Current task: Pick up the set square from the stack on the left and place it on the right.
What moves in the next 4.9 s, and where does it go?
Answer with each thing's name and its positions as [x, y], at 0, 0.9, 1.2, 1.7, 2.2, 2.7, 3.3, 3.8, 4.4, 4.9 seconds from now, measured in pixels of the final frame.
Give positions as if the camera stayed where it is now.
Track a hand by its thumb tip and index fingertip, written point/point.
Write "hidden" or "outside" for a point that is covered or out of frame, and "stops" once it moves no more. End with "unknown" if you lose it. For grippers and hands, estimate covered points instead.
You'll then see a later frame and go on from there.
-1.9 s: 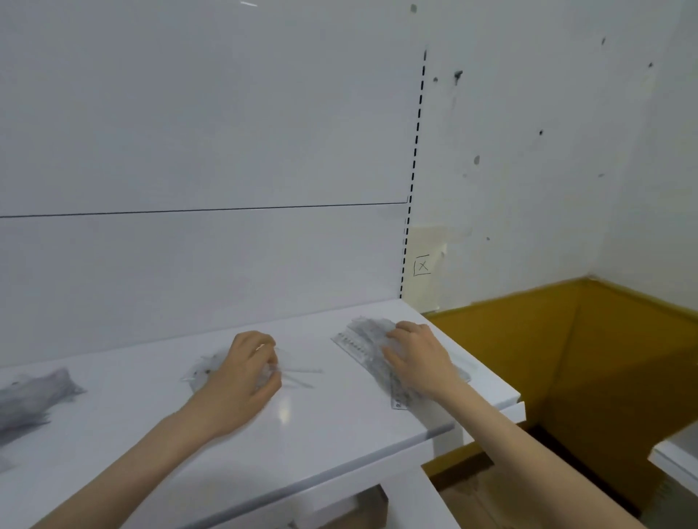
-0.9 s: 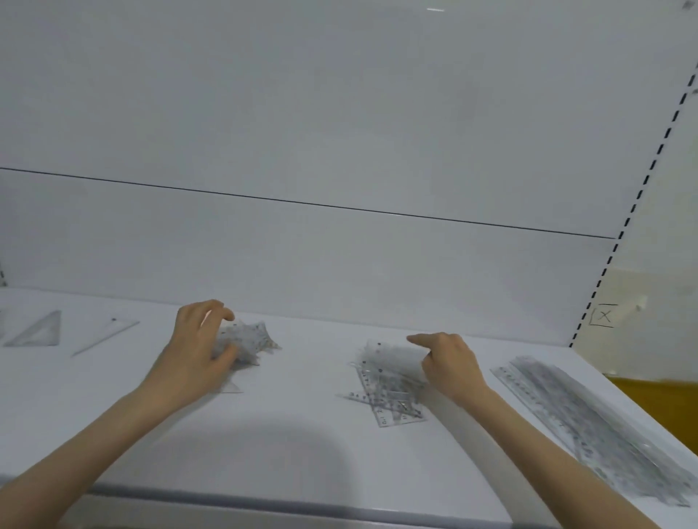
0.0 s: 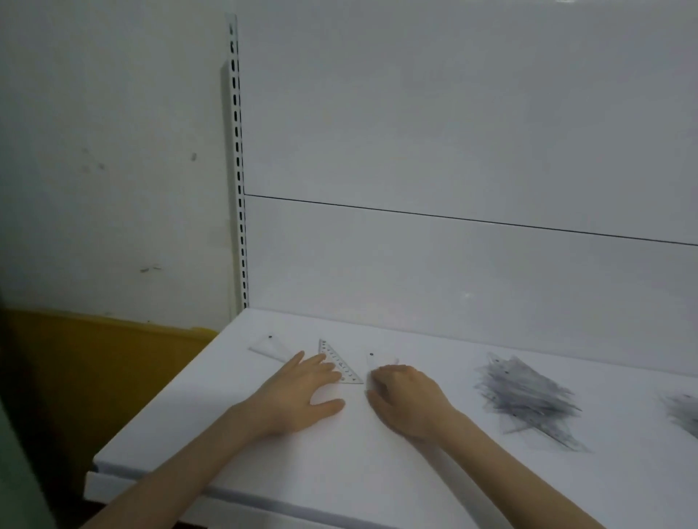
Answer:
clear set square with black markings: [336, 366] [341, 485] [384, 445] [535, 437] [644, 446] [678, 447] [675, 437] [585, 401] hidden hidden
clear plastic set square: [380, 364] outside [470, 507] [686, 515] outside outside outside hidden hidden hidden
clear plastic set square: [268, 347] [268, 347] [268, 347] [268, 347] [268, 347] [268, 347] [268, 347] [268, 347] [282, 347] [268, 407]
left hand: [347, 406]/[344, 367] [321, 524]/[320, 516] [357, 457]/[367, 461] [529, 438]/[533, 437] [659, 432]/[646, 438] outside outside [602, 409]/[593, 410] [135, 456]/[133, 456] [170, 420]/[172, 422]
right hand: [370, 387]/[386, 397] outside/[439, 528] outside outside outside outside outside outside [275, 369]/[285, 363] [219, 502]/[267, 453]

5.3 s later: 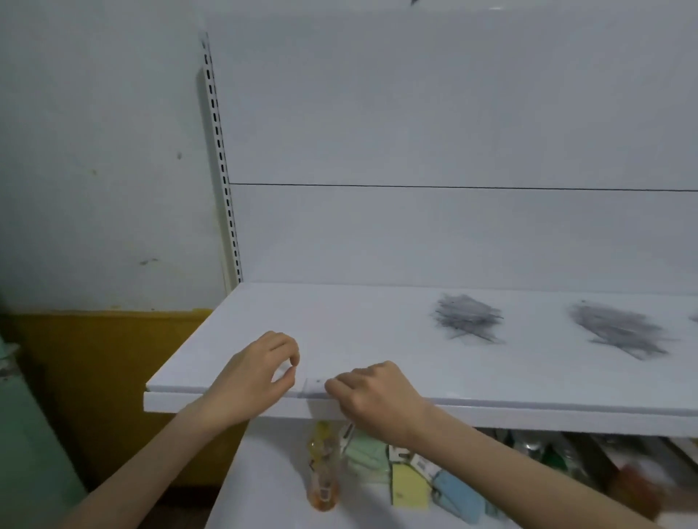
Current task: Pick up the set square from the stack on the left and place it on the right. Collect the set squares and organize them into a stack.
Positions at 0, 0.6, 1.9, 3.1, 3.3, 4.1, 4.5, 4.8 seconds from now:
clear plastic set square: [316, 385] [542, 343] [558, 329] hidden hidden hidden hidden hidden
bunch of clear set squares: hidden hidden hidden hidden hidden [491, 294] [495, 273] [488, 271]
left hand: [296, 363]/[298, 362] [491, 343]/[490, 343] [576, 324]/[583, 324] [427, 291]/[427, 289] [455, 277]/[458, 275] [471, 286]/[477, 291] [493, 271]/[501, 284] [495, 275]/[505, 277]
right hand: [364, 404]/[358, 404] [615, 393]/[608, 371] outside/[679, 328] [495, 285]/[495, 288] [494, 289]/[507, 309] [504, 293]/[504, 292] [505, 276]/[498, 272] [505, 273]/[498, 266]

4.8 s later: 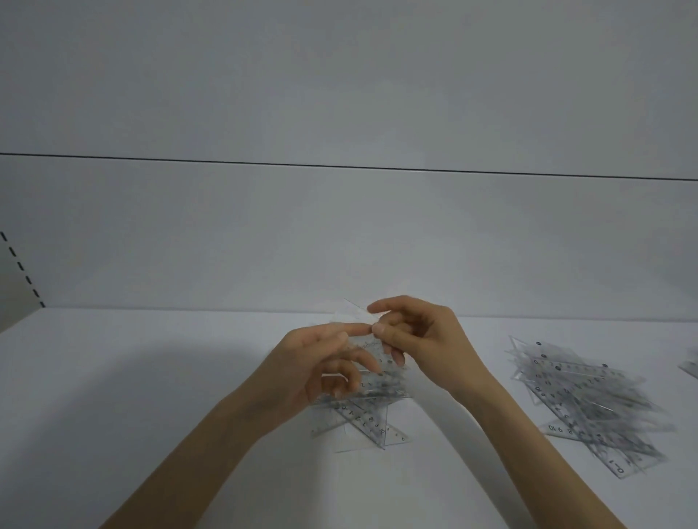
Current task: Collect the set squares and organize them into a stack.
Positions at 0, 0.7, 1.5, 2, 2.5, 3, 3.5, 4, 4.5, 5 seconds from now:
bunch of clear set squares: [349, 323] [334, 329] [292, 325] [324, 326] [338, 349] [330, 350] [333, 335] [311, 334] stops
clear plastic set square: hidden hidden [384, 332] [387, 310] [361, 335] [348, 341] [346, 334] hidden hidden hidden
clear plastic set square: hidden hidden hidden hidden hidden hidden hidden [398, 356] [402, 362] [371, 316]
left hand: [354, 334]/[376, 334] [332, 299]/[349, 309] [298, 338]/[301, 339] [305, 329]/[319, 315] [346, 320]/[368, 318] [348, 326]/[359, 332] [325, 307]/[359, 313] [311, 316]/[331, 299] [308, 314]/[327, 297] [316, 310]/[339, 300]
right hand: [378, 324]/[369, 312] [349, 347]/[347, 338] [391, 351]/[396, 357] [394, 337]/[394, 343] [330, 369]/[373, 285] [371, 321]/[369, 337] [370, 320]/[366, 344] [386, 369]/[405, 359] [404, 369]/[414, 376] [395, 329]/[393, 317]

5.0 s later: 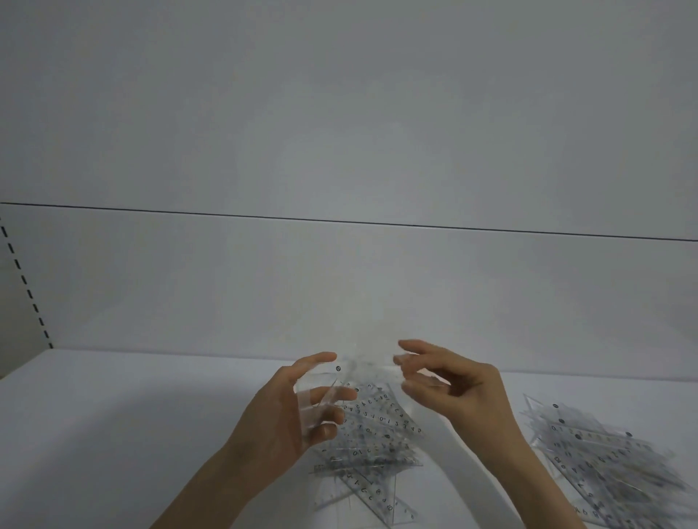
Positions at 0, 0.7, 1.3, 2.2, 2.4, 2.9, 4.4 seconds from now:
bunch of clear set squares: [317, 400] [334, 413] [329, 385] [319, 399] [320, 400] [333, 416] [338, 408]
clear plastic set square: [381, 376] [369, 382] [337, 381] hidden hidden hidden hidden
clear plastic set square: hidden hidden hidden [357, 376] [371, 363] [351, 400] hidden
left hand: [324, 372]/[347, 357] [341, 378]/[373, 377] [330, 363]/[362, 363] [329, 367]/[351, 363] [327, 368]/[351, 364] [324, 361]/[368, 387] [332, 366]/[372, 376]
right hand: [405, 391]/[403, 379] [392, 388]/[394, 351] [323, 401]/[328, 402] [377, 378]/[383, 383] [391, 367]/[392, 374] [382, 368]/[382, 384] [346, 376]/[358, 385]

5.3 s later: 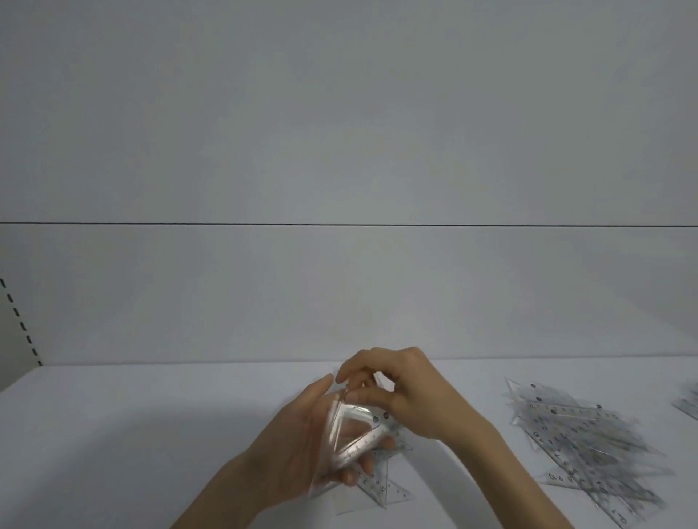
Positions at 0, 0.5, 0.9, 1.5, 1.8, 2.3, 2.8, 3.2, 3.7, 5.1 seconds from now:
bunch of clear set squares: [348, 435] [309, 382] [297, 380] [298, 384] [312, 394] [314, 383] [289, 385] [287, 386] [307, 400] [297, 390]
clear set square with black markings: hidden hidden [360, 403] [377, 386] [363, 369] [319, 382] hidden hidden hidden hidden
clear plastic set square: hidden hidden hidden hidden hidden hidden hidden [368, 418] [363, 389] hidden
left hand: [341, 373]/[390, 406] [303, 365]/[332, 350] [288, 342]/[310, 336] [296, 352]/[308, 343] [302, 355]/[323, 347] [314, 363]/[334, 346] [287, 365]/[307, 343] [287, 364]/[306, 344] [306, 367]/[334, 362] [307, 382]/[318, 355]
right hand: [345, 394]/[339, 386] [388, 350]/[380, 348] [376, 412]/[375, 386] [397, 381]/[395, 380] [382, 363]/[374, 359] [309, 403]/[311, 408] [368, 424]/[381, 404] [382, 431]/[386, 417] [396, 395]/[393, 394] [397, 435]/[410, 437]

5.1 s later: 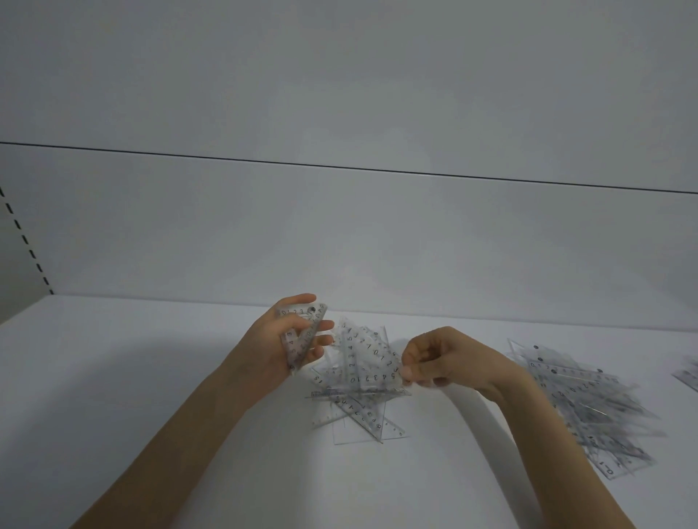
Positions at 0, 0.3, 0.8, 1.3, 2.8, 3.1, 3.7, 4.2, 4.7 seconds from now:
bunch of clear set squares: [302, 332] [308, 334] [319, 330] [300, 325] [311, 338] [309, 343] [298, 333] [303, 340] [309, 339]
clear set square with black markings: [374, 361] [360, 336] [330, 327] hidden hidden hidden hidden hidden hidden
clear plastic set square: hidden hidden hidden hidden hidden hidden [370, 357] [366, 306] [350, 324]
left hand: [312, 325]/[324, 300] [316, 321]/[329, 300] [323, 308]/[337, 294] [302, 310]/[316, 294] [313, 301]/[332, 308] [317, 324]/[331, 306] [306, 319]/[317, 299] [312, 318]/[325, 305] [315, 308]/[335, 306]
right hand: [398, 379]/[410, 382] [392, 361]/[392, 336] [332, 346]/[337, 331] [388, 316]/[378, 321] [331, 347]/[331, 341] [320, 351]/[316, 349] [386, 364]/[394, 366] [384, 336]/[389, 342] [375, 327]/[372, 317]

